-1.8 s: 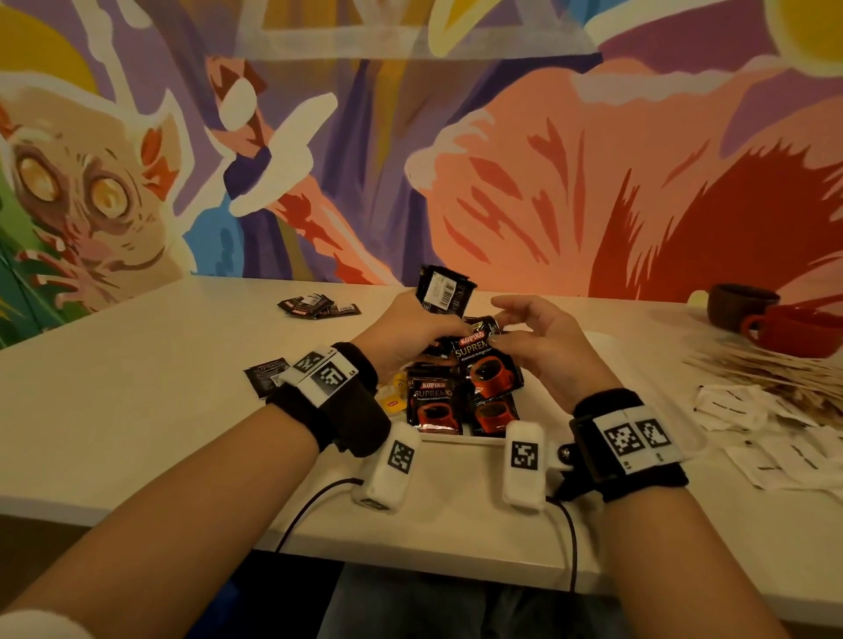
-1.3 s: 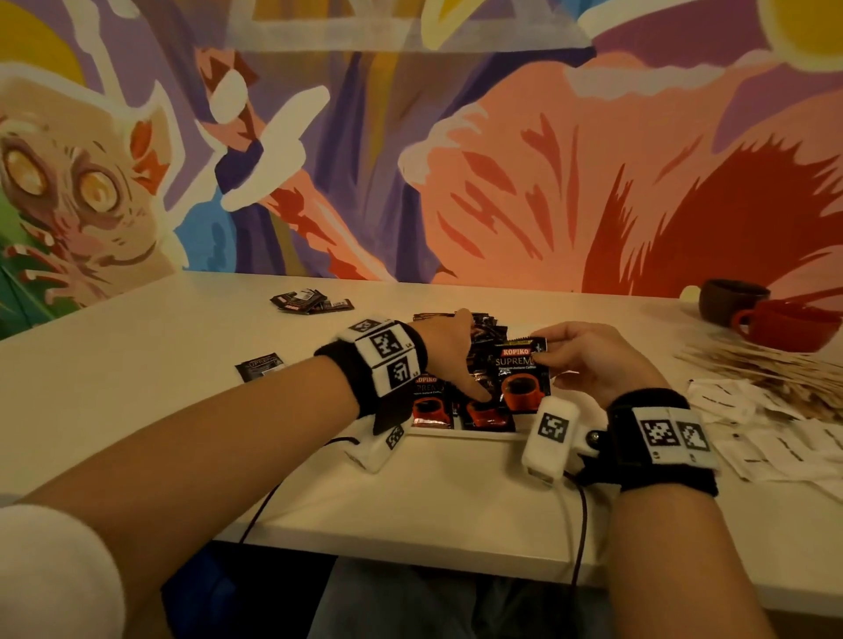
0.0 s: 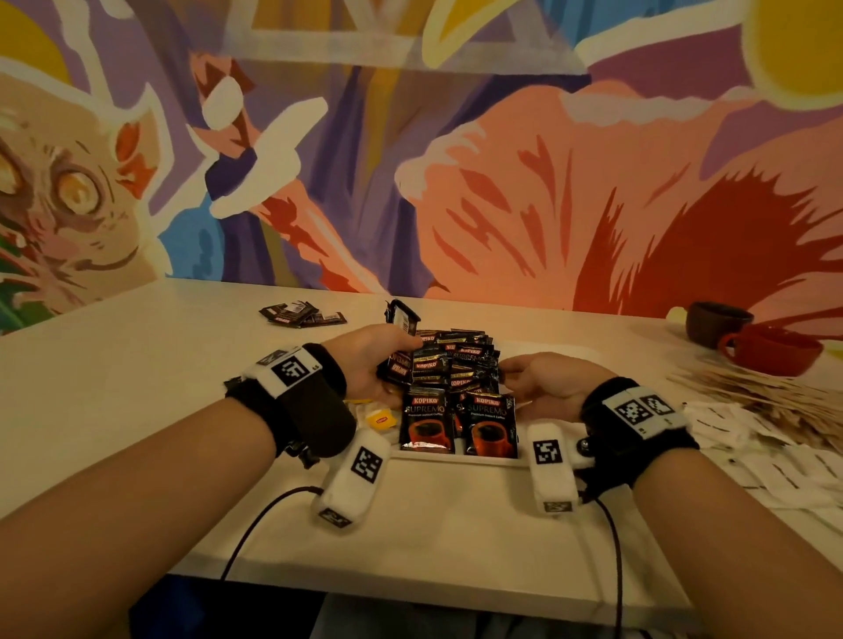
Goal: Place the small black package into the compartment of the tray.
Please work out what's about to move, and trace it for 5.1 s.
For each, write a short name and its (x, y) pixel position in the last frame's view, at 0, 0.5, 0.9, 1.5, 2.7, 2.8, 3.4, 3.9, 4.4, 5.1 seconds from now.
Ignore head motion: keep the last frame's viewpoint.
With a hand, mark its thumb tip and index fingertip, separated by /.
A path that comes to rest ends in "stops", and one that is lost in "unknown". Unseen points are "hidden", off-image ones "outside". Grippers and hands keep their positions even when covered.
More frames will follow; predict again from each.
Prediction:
bunch of black coffee sachets: (400, 332) (402, 331) (414, 339) (431, 345) (407, 316) (410, 313) (402, 307) (396, 303) (412, 318) (415, 323)
black coffee sachet: hidden hidden hidden hidden (449, 365) (450, 366) (447, 398) (437, 420) stops
left hand: (422, 349)/(425, 356) (425, 341)/(431, 345) (435, 348)/(442, 357) (432, 384)/(434, 380) (441, 343)/(443, 340) (442, 345)/(446, 340) (426, 407)/(408, 398) (421, 314)/(397, 326) (438, 345)/(449, 344) (447, 362)/(448, 354)
right hand: (514, 397)/(488, 379) (508, 383)/(496, 364) (512, 386)/(511, 367) (479, 423)/(486, 411) (479, 365)/(463, 354) (467, 362)/(465, 328) (462, 383)/(452, 354) (453, 386)/(447, 350) (465, 350)/(465, 342) (480, 318)/(468, 338)

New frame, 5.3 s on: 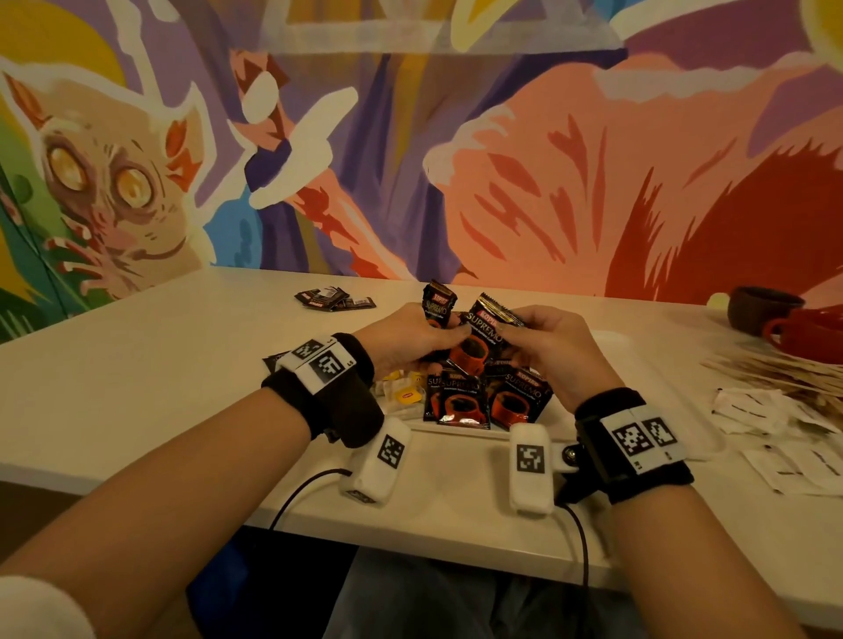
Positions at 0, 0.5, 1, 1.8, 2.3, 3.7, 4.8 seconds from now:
bunch of black coffee sachets: (439, 304) (431, 303) (423, 301) (456, 300) hidden hidden hidden
black coffee sachet: (479, 339) (467, 385) (468, 401) (468, 401) (468, 401) (468, 401) hidden
black coffee sachet: hidden hidden hidden (507, 338) (526, 387) (513, 399) (513, 399)
black coffee sachet: hidden hidden hidden hidden hidden (486, 344) (454, 398)
left hand: (468, 327)/(469, 334) (444, 383)/(429, 349) (432, 268)/(449, 304) (482, 308)/(462, 317) (500, 381)/(488, 324) (481, 351)/(483, 338) (376, 330)/(371, 347)
right hand: (496, 325)/(495, 322) (479, 362)/(478, 355) (493, 325)/(487, 315) (524, 335)/(524, 318) (548, 368)/(542, 359) (506, 336)/(502, 318) (492, 336)/(487, 316)

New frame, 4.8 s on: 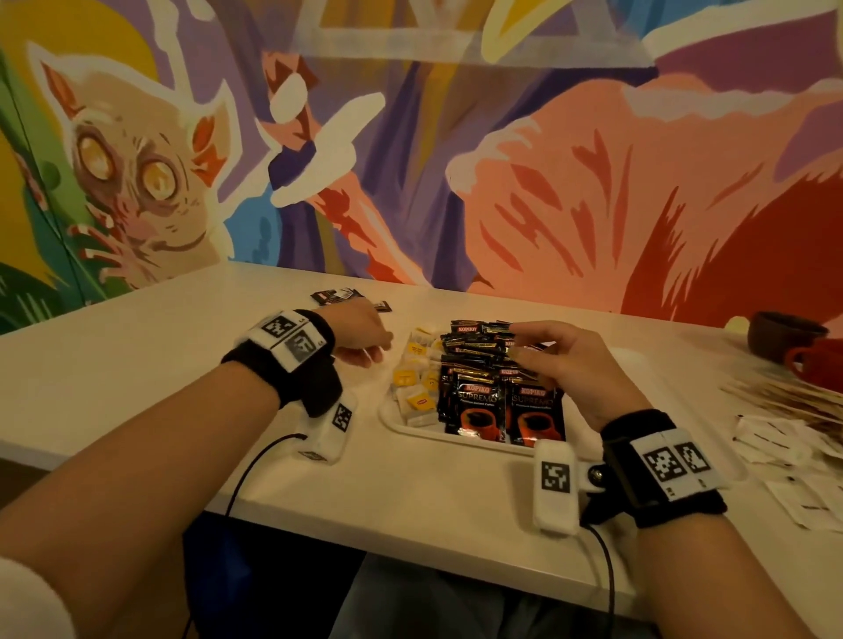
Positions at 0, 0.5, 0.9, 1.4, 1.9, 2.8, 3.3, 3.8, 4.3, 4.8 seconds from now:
stack of black coffee sachets: (345, 298) (345, 298) (345, 298) (349, 298) (346, 296) (462, 300) (473, 325) (472, 316) (479, 320) (493, 313)
black coffee sachet: hidden (303, 360) (300, 300) (323, 296) hidden hidden hidden hidden hidden hidden
black coffee sachet: hidden hidden hidden hidden hidden hidden hidden (490, 317) (519, 325) (545, 342)
left hand: (393, 335)/(388, 351) (328, 386)/(295, 366) (307, 304)/(300, 302) (333, 297)/(322, 282) (349, 301)/(340, 303) (482, 266)/(504, 293) (468, 269)/(517, 293) (488, 330)/(501, 309) (502, 322)/(515, 333) (523, 329)/(521, 330)
right hand: (512, 348)/(508, 327) (426, 298)/(413, 294) (387, 271)/(385, 269) (365, 284)/(372, 287) (346, 297)/(349, 297) (462, 298)/(498, 249) (453, 371)/(453, 271) (500, 297)/(515, 257) (527, 332)/(522, 323) (558, 344)/(554, 336)

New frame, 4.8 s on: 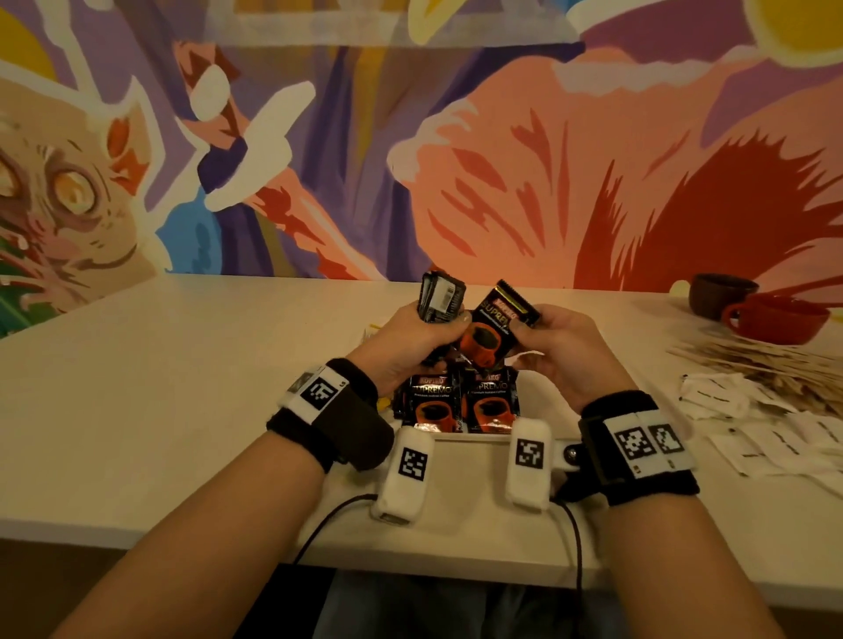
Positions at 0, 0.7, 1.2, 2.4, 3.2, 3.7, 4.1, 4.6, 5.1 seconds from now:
stack of black coffee sachets: (440, 303) (482, 324) (466, 314) (424, 285) (477, 302) (456, 308) (456, 303) (486, 291) (487, 324)
black coffee sachet: (494, 327) (496, 395) (492, 405) (492, 405) hidden hidden hidden hidden hidden
black coffee sachet: hidden hidden hidden (469, 338) (495, 391) (491, 403) (491, 403) (491, 403) hidden
black coffee sachet: hidden hidden hidden hidden hidden hidden (487, 329) (499, 286) (509, 380)
left hand: (471, 317)/(470, 317) (473, 376)/(464, 313) (476, 304)/(496, 323) (457, 319)/(460, 296) (475, 348)/(457, 299) (458, 301)/(478, 314) (483, 324)/(491, 318) (494, 323)/(509, 297) (481, 393)/(475, 326)
right hand: (508, 328)/(502, 320) (505, 386)/(498, 379) (510, 321)/(501, 311) (482, 336)/(485, 293) (511, 379)/(500, 361) (510, 331)/(505, 320) (515, 329)/(520, 318) (525, 323)/(520, 292) (519, 377)/(520, 359)

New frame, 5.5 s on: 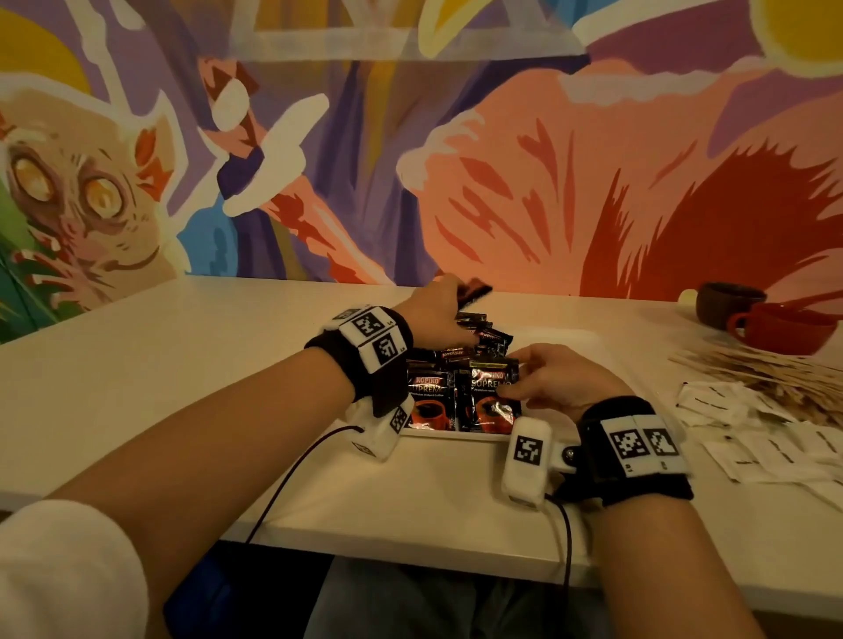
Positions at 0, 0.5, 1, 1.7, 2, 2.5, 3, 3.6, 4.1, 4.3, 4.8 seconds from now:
stack of black coffee sachets: (472, 292) (475, 316) (477, 320) (449, 281) (474, 283) (477, 323) (443, 280) hidden hidden hidden hidden
black coffee sachet: hidden hidden (487, 317) (485, 325) (493, 340) (493, 381) (486, 396) (487, 407) stops
black coffee sachet: hidden hidden hidden hidden hidden hidden hidden (469, 330) (474, 345) (469, 355) (423, 389)
left hand: (480, 336)/(461, 291) (494, 310)/(506, 324) (485, 268)/(514, 311) (462, 262)/(482, 287) (485, 277)/(497, 308) (477, 396)/(465, 332) (476, 304)/(436, 289) (466, 265)/(490, 335) (465, 324)/(466, 293) (427, 336)/(413, 347) (405, 377)/(387, 371)
right hand: (501, 395)/(500, 369) (510, 322)/(504, 314) (510, 314)/(514, 289) (506, 342)/(507, 296) (507, 343)/(503, 320) (513, 383)/(515, 371) (506, 398)/(508, 388) (507, 313)/(496, 301) (479, 350)/(475, 324) (481, 354)/(486, 341) (445, 388)/(449, 380)

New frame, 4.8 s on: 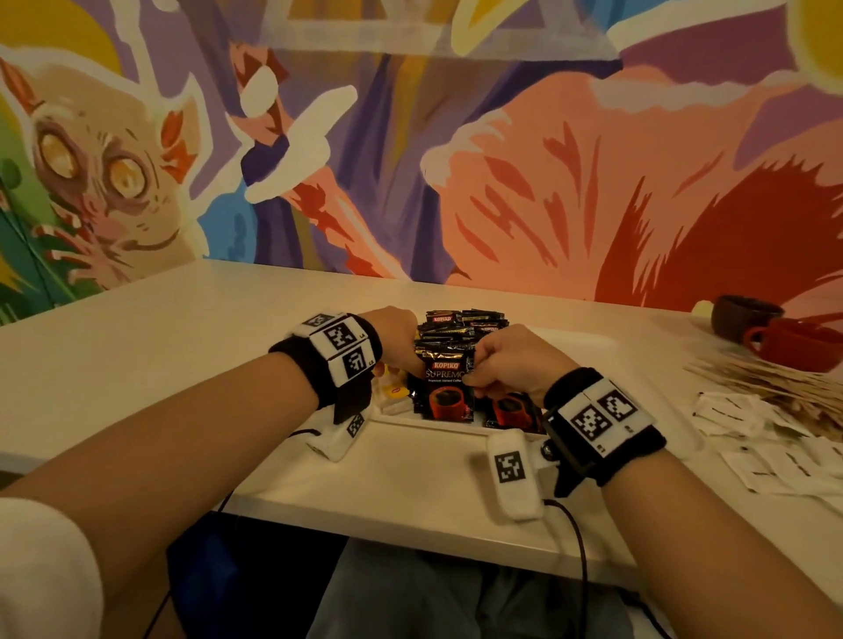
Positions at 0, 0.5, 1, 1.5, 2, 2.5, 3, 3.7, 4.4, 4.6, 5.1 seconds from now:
black coffee sachet: (511, 410) (511, 410) (493, 396) stops
left hand: (428, 371)/(412, 364) (433, 328)/(397, 364) (450, 372)/(439, 374) (458, 351)/(439, 369) (428, 274)/(421, 320) (426, 265)/(429, 311) (424, 266)/(432, 313) (425, 264)/(436, 309) (430, 260)/(438, 309) (430, 255)/(436, 305) (428, 257)/(442, 314)
right hand: (468, 383)/(475, 376) (532, 362)/(548, 358) (513, 404)/(514, 408) (520, 389)/(510, 392) (510, 314)/(506, 338) (505, 307)/(491, 337) (517, 303)/(489, 333) (527, 283)/(509, 328) (509, 282)/(498, 324) (514, 284)/(506, 326) (498, 319)/(485, 319)

